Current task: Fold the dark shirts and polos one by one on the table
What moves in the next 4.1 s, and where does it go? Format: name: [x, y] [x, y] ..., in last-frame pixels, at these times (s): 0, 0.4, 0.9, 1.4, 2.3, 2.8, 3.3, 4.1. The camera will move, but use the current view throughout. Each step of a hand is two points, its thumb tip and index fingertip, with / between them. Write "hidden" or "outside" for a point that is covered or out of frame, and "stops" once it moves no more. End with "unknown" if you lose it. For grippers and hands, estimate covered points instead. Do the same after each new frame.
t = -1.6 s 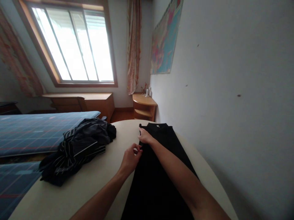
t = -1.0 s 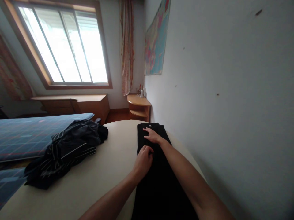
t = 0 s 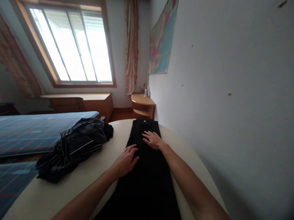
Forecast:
black polo shirt: [146, 166] [146, 168] [148, 169] [147, 169] [146, 175] stops
left hand: [138, 157]/[139, 150] [123, 192]/[125, 175] [129, 214]/[136, 186] outside/[148, 196] [121, 201]/[128, 169] outside/[145, 195] outside outside
right hand: [143, 139]/[142, 135] [144, 144]/[140, 139] [145, 138]/[142, 139] [146, 139]/[142, 140] [134, 166]/[132, 153] [140, 162]/[136, 154] [148, 153]/[142, 150] [147, 146]/[144, 141]

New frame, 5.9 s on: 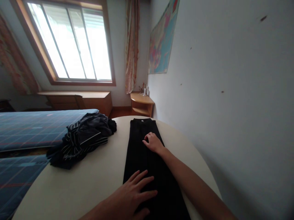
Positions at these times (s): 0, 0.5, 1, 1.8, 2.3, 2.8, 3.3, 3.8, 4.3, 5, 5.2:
black polo shirt: [148, 164] [147, 160] [147, 155] [147, 152] [147, 162] [142, 158] [144, 159] [143, 158] stops
left hand: [144, 215]/[159, 194] [145, 216]/[159, 193] [139, 195]/[149, 175] [138, 186]/[148, 173] [137, 188]/[149, 171] [134, 175]/[141, 163] [136, 193]/[143, 169] outside/[140, 204] [137, 207]/[139, 206] [125, 192]/[131, 194] [126, 195]/[133, 195]
right hand: [143, 141]/[145, 140] [141, 137]/[141, 133] [135, 127]/[135, 123] [128, 125]/[130, 123] [141, 151]/[144, 140] [137, 138]/[139, 133] [141, 169]/[143, 155] [144, 175]/[142, 160] outside/[152, 204] [160, 201]/[155, 195] [164, 199]/[152, 194]

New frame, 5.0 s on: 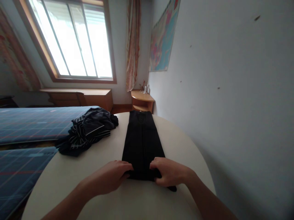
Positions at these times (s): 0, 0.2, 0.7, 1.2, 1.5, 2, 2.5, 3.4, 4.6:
black polo shirt: [143, 144] [143, 145] [142, 139] [142, 150] [142, 151] [141, 150] [139, 163] [141, 168] [141, 176]
left hand: [127, 174]/[133, 176] [128, 175]/[135, 176] [128, 145]/[131, 140] [125, 163]/[133, 153] [127, 154]/[134, 147] [129, 156]/[132, 148] [126, 153]/[130, 152] [127, 148]/[130, 147] [126, 152]/[129, 146]
right hand: [158, 182]/[154, 177] [161, 180]/[151, 176] [153, 144]/[147, 141] [152, 161]/[148, 155] [153, 154]/[149, 149] [149, 153]/[148, 148] [151, 153]/[147, 150] [148, 147]/[147, 145] [151, 150]/[150, 147]

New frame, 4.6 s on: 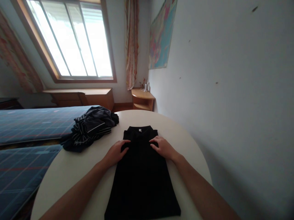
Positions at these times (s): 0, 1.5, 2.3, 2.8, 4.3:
black polo shirt: [142, 170] [143, 169] [143, 162] [143, 152] [147, 146]
left hand: [127, 147]/[130, 142] [128, 134]/[130, 133] [128, 131]/[126, 124] [144, 154]/[149, 145] [146, 171]/[159, 159]
right hand: [151, 145]/[150, 143] [156, 134]/[155, 133] [148, 130]/[145, 126] [153, 134]/[156, 131] [164, 135]/[170, 132]

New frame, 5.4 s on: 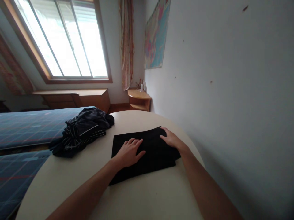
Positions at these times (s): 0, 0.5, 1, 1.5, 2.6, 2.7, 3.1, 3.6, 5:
black polo shirt: [144, 153] [145, 153] [147, 151] [149, 149] [136, 153] [134, 153] [132, 153] [131, 153] [143, 137]
left hand: [145, 153]/[144, 140] [147, 147]/[143, 136] [152, 157]/[149, 143] [154, 161]/[152, 144] [126, 127]/[126, 133] [124, 125]/[124, 131] [125, 131]/[123, 134] [126, 138]/[124, 132] [135, 148]/[128, 129]
right hand: [161, 136]/[160, 127] [164, 134]/[159, 130] [166, 135]/[162, 130] [168, 135]/[164, 129] [137, 130]/[137, 121] [131, 133]/[131, 124] [121, 146]/[119, 137] [127, 162]/[126, 153] [140, 142]/[139, 140]

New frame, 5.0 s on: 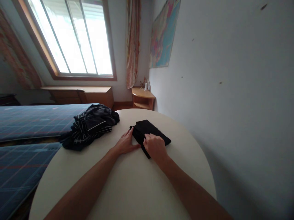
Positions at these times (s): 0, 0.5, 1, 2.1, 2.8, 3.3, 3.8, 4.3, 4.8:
black polo shirt: [149, 135] [150, 136] [149, 135] [150, 142] [172, 127] [175, 125] stops
left hand: [140, 146]/[133, 127] [139, 140]/[135, 128] [139, 142]/[137, 128] [135, 136]/[136, 130] [134, 139]/[134, 133] [134, 139]/[134, 134] [126, 130]/[126, 123] [110, 129]/[104, 122] [101, 125]/[102, 121]
right hand: [145, 140]/[144, 138] [146, 145]/[145, 141] [145, 144]/[143, 144] [137, 151]/[137, 139] [163, 132]/[163, 128] [169, 130]/[168, 127] [164, 132]/[164, 127] [158, 138]/[157, 133] [157, 138]/[157, 133]

